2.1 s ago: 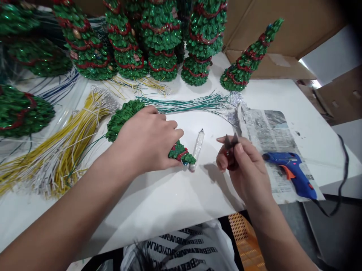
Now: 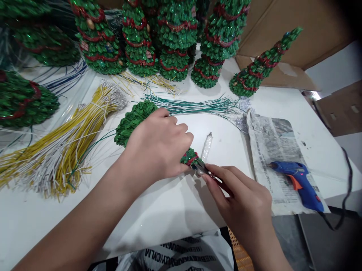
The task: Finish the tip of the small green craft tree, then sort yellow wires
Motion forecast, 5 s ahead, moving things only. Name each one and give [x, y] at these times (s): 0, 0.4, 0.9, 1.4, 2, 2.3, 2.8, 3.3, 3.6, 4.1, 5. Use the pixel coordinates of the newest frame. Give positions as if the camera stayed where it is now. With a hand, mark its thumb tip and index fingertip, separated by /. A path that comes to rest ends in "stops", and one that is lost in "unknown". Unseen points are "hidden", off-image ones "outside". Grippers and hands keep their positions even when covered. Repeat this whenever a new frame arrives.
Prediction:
red-handled thread snips: [213, 177] [214, 177] [213, 175] [214, 177] [221, 174] [215, 177] [210, 172] [207, 170] [207, 169] [210, 172] [213, 174]
right hand: [206, 173]/[205, 168] [206, 174]/[205, 170] [205, 172]/[203, 169] [207, 173]/[205, 170] [211, 173]/[214, 166] [211, 174]/[211, 167] [214, 174]/[208, 165] [214, 174]/[206, 168] [215, 173]/[207, 165] [213, 172]/[206, 166] [210, 173]/[210, 166]

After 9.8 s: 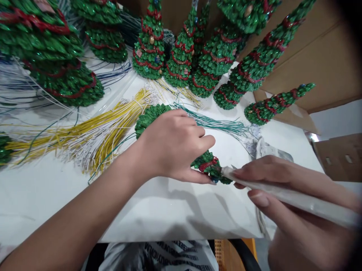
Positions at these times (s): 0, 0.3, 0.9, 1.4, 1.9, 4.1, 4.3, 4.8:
white wrapped craft blade: [294, 198] [288, 195] [282, 194] [265, 228] [273, 226] [295, 188] [295, 156] [301, 174]
left hand: [211, 175]/[195, 150] [211, 180]/[195, 150] [214, 182]/[196, 150] [215, 177]/[199, 149] [217, 171]/[201, 147] [219, 172]/[198, 143] [217, 173]/[198, 143] [216, 171]/[195, 141]
right hand: [246, 186]/[244, 184] [247, 178]/[244, 183] [242, 181]/[241, 180] [238, 213]/[229, 202] [228, 188]/[220, 185] [246, 165]/[240, 169] [247, 143]/[244, 154] [262, 152]/[257, 164]

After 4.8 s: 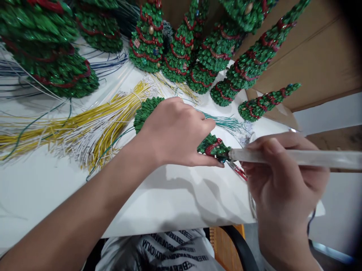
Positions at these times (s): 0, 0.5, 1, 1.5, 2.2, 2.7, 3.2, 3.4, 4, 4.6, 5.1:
white wrapped craft blade: [297, 157] [292, 197] [295, 152] [276, 113] [295, 204] [302, 156] [295, 145] [310, 165] [311, 190] [295, 205] [280, 214]
left hand: [216, 162]/[196, 134] [218, 158]/[197, 135] [215, 164]/[198, 137] [216, 163]/[199, 135] [219, 158]/[196, 134] [216, 163]/[197, 135] [216, 162]/[196, 133] [216, 161]/[196, 134] [219, 157]/[197, 132] [220, 156]/[201, 133] [222, 154]/[199, 132]
right hand: [263, 140]/[258, 151] [241, 171]/[235, 161] [256, 126]/[239, 151] [241, 109]/[235, 136] [231, 171]/[225, 166] [254, 132]/[241, 152] [260, 128]/[251, 148] [273, 139]/[256, 154] [249, 155]/[234, 160] [232, 162]/[227, 164] [227, 170]/[227, 161]

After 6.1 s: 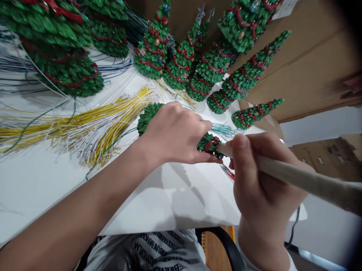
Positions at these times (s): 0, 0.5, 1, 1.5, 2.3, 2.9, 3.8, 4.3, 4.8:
white wrapped craft blade: [288, 174] [290, 181] [291, 157] [295, 142] [300, 148] [293, 177] [281, 191] [273, 197] [257, 204]
right hand: [235, 140]/[230, 163] [233, 141]/[226, 160] [240, 128]/[235, 148] [245, 121]/[238, 144] [237, 130]/[233, 142] [226, 159]/[227, 153] [222, 164]/[225, 158] [217, 164]/[221, 155] [218, 164]/[217, 154]

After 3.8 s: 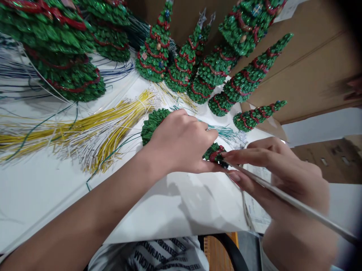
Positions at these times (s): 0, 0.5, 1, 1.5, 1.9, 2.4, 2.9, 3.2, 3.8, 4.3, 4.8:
white wrapped craft blade: [291, 201] [283, 206] [265, 213] [268, 218] [265, 218] [273, 216] [291, 201] [293, 191] [292, 202] [289, 202] [279, 214]
left hand: [223, 163]/[202, 143] [221, 161]/[202, 142] [218, 157]/[202, 140] [217, 161]/[201, 143] [218, 163]/[202, 144] stops
right hand: [227, 171]/[230, 164] [222, 170]/[225, 161] [223, 170]/[222, 159] [225, 171]/[221, 164] [223, 170]/[223, 171] [225, 165]/[220, 161] [224, 166]/[222, 165] [227, 167]/[225, 167] [227, 172]/[231, 172] [226, 166]/[231, 167] [224, 164]/[226, 158]

